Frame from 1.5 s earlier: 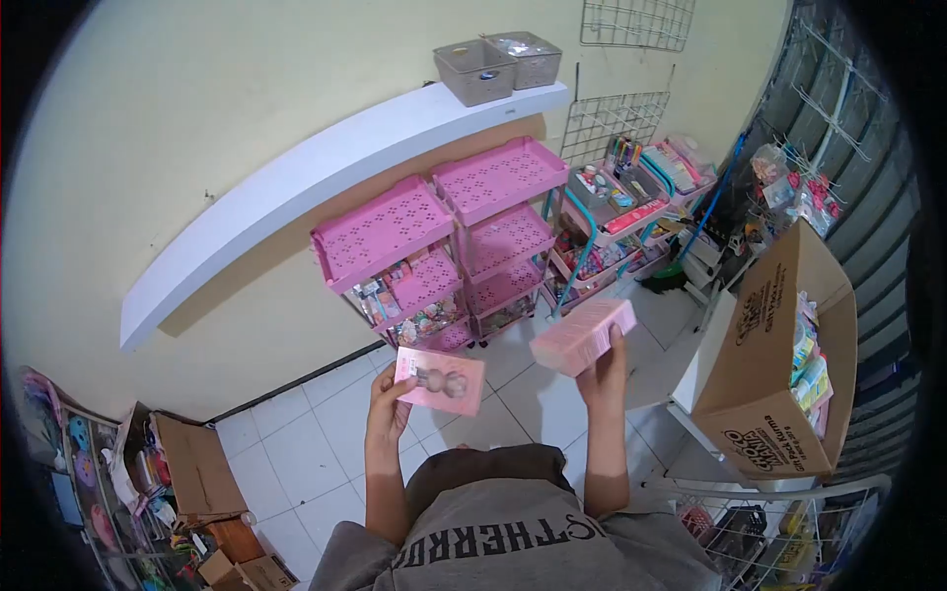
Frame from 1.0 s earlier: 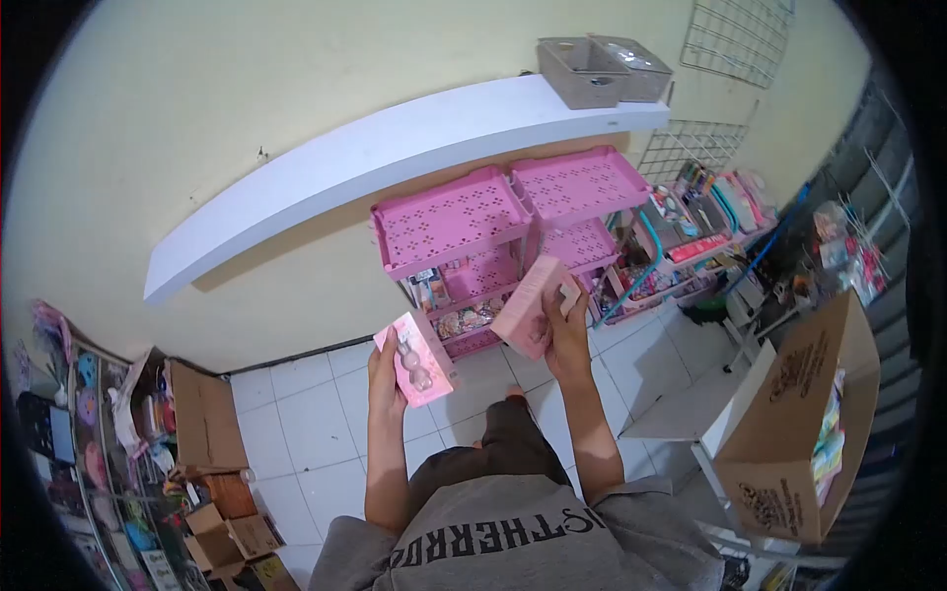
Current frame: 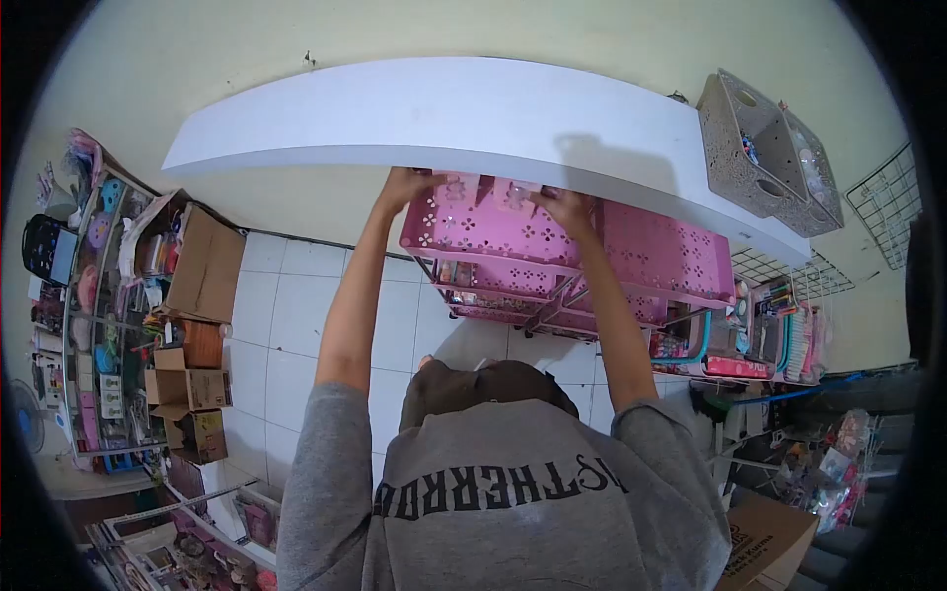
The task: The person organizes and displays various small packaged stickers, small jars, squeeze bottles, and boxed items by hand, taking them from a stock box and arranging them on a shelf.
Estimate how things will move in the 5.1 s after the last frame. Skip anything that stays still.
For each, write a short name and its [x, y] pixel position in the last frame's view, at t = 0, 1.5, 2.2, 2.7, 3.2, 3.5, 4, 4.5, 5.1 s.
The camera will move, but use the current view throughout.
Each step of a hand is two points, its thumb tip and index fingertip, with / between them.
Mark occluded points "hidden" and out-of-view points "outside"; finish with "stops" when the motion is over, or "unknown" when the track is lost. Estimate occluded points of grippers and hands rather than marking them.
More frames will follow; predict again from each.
pink bunny box: [515, 195] [488, 182] stops
pink bunny box: hidden hidden outside outside outside outside hidden outside [540, 461]
pink bunny box with price sticker: hidden hidden outside outside outside outside outside outside [364, 460]
left hand: [451, 179]/[443, 157] [484, 358]/[470, 325] [704, 583]/[718, 566] outside outside outside outside [620, 584]/[689, 565] [289, 415]/[343, 379]
right hand: [527, 193]/[537, 178] [588, 466]/[609, 460] outside outside outside unknown

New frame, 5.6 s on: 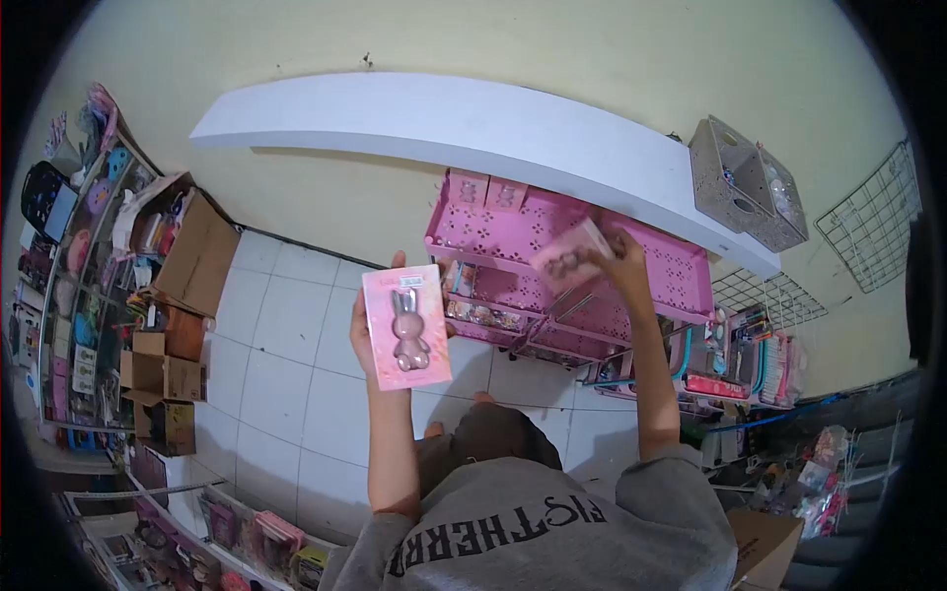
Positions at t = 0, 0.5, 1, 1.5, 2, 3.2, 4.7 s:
pink bunny box: [571, 257] [544, 204] stops
pink bunny box with price sticker: [407, 327] [413, 320] [486, 313] [600, 231] hidden hidden hidden
left hand: [359, 290]/[396, 251] [374, 289]/[405, 258] [473, 298]/[484, 285] [528, 211]/[523, 181] unknown
right hand: [584, 256]/[598, 229] [553, 190]/[569, 171] [539, 248]/[538, 234] [616, 241]/[620, 219] unknown

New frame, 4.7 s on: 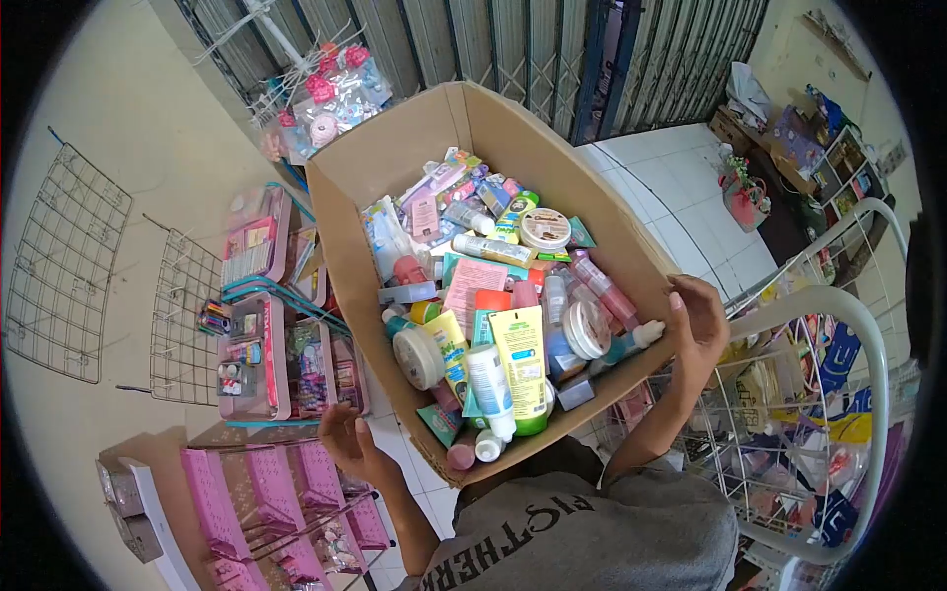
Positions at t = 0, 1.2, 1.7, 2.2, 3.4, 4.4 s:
white jar with blue label: [417, 358] [417, 358] [292, 573] outside outside hidden
white jar with pink label: [586, 329] [576, 336] [388, 480] outside outside hidden
left hand: [361, 420]/[334, 408] [442, 389]/[403, 325] [316, 570]/[268, 563] outside outside [322, 453]/[296, 445]
right hand: [672, 296]/[677, 281] [595, 365]/[580, 297] [467, 494]/[412, 410] outside outside/[257, 588] [429, 537]/[391, 502]

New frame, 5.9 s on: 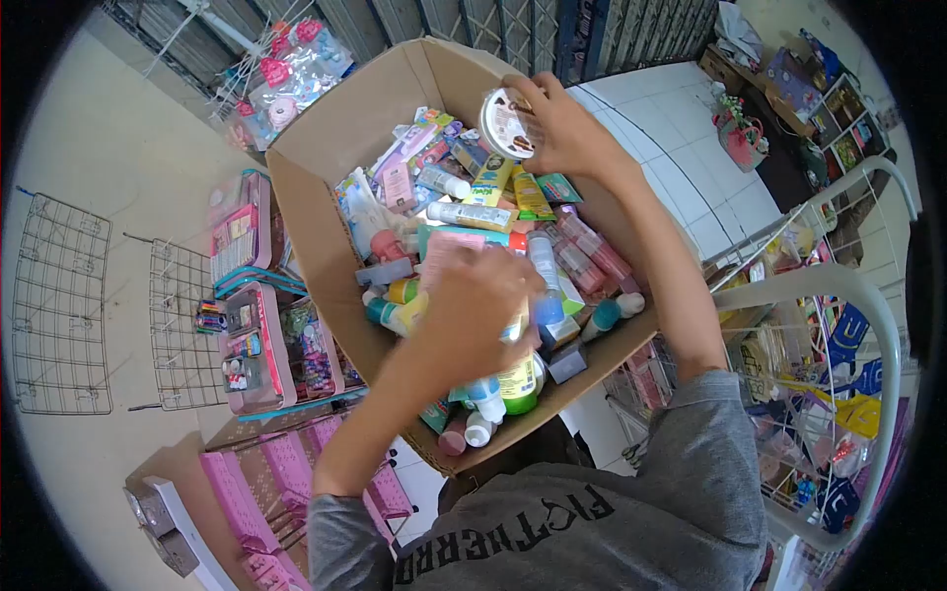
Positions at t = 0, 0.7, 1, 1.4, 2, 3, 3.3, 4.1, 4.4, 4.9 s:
white jar with brown label: [509, 124] [531, 109] [558, 130] [386, 557] [278, 586] [263, 571] [248, 563] [269, 572] [258, 575] [252, 554]
white jar with orange label: hidden [537, 312] [386, 263] [266, 553] outside [287, 570] [285, 568] [288, 568] [288, 568] [282, 562]
left hand: [523, 322]/[537, 290] [540, 318]/[533, 282] [335, 280]/[350, 262] [260, 573]/[264, 556] outside [294, 577]/[292, 582] [288, 564]/[278, 570] [292, 565]/[284, 574] [293, 566]/[285, 574] [283, 571]/[280, 576]
right hand: [527, 161]/[508, 87] [546, 148]/[541, 65] [558, 190]/[561, 76] [432, 571]/[351, 524] [297, 586]/[262, 579] [276, 564]/[258, 562] [262, 565]/[240, 557] [281, 564]/[257, 564] [273, 577]/[245, 565] [267, 562]/[238, 544]

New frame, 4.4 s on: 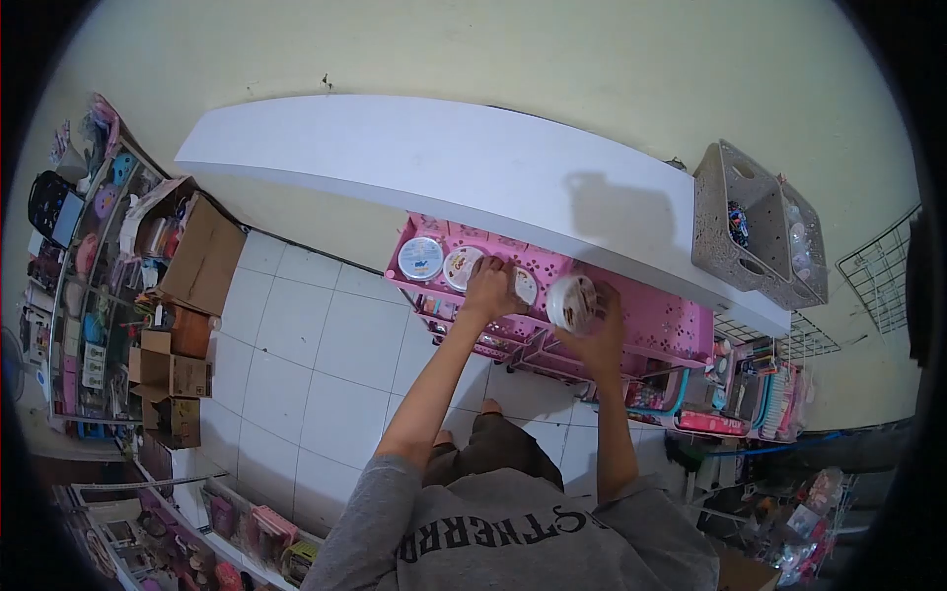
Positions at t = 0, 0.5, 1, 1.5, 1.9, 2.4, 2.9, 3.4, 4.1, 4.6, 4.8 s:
white jar with pink label: [463, 269] [463, 269] [473, 270] [468, 260] [471, 252] [465, 248] stops
white jar with brown label: [576, 303] [615, 337] [575, 337] [559, 303] [526, 260] [518, 248] [512, 246] stops
left hand: [522, 308]/[509, 263] [523, 281]/[508, 250] [472, 282]/[468, 242] [461, 264]/[471, 237] [465, 252]/[477, 230] [451, 246]/[458, 230] [465, 256]/[463, 227] [465, 244]/[462, 218] [455, 246]/[455, 226] stops
right hand: [556, 325]/[597, 282] [590, 354]/[638, 320] [571, 344]/[582, 314] [560, 310]/[582, 281] [525, 272]/[547, 248] [519, 259]/[541, 238] [519, 254]/[542, 233] [521, 274]/[553, 238] [525, 288]/[545, 264] [526, 258]/[538, 236] [528, 259]/[539, 237]

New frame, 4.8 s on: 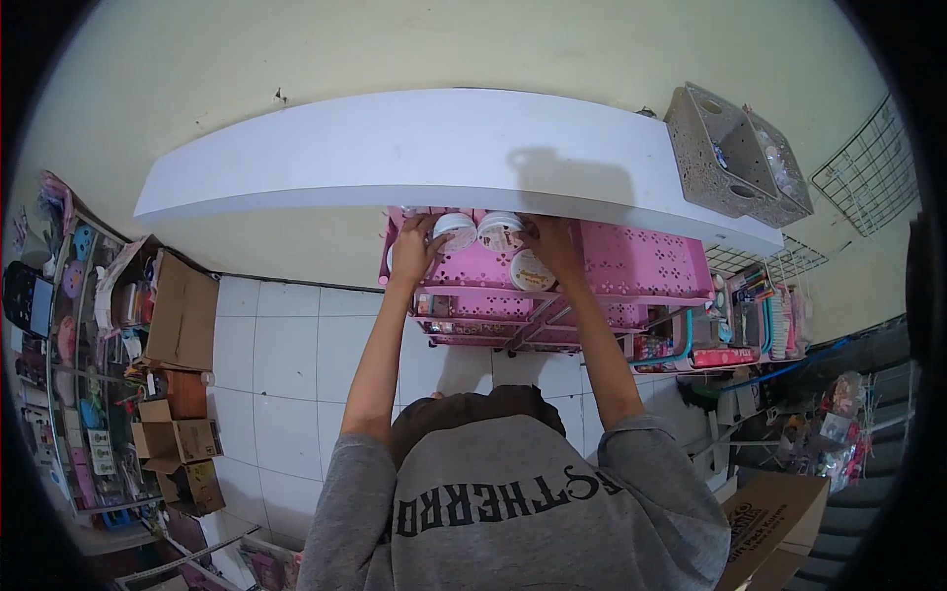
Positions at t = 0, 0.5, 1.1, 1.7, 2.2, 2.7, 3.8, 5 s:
left hand: [449, 236]/[438, 217] [446, 238]/[430, 221] [444, 234]/[432, 225] [440, 230]/[432, 225] [441, 225]/[434, 220] [439, 223]/[426, 228] [461, 241]/[426, 223] [462, 254]/[425, 226]
right hand: [519, 235]/[525, 211] [519, 234]/[524, 216] [522, 225]/[527, 220] [519, 228]/[527, 226] [521, 226]/[529, 224] [526, 231]/[531, 229] [517, 236]/[528, 237] [510, 244]/[518, 232]

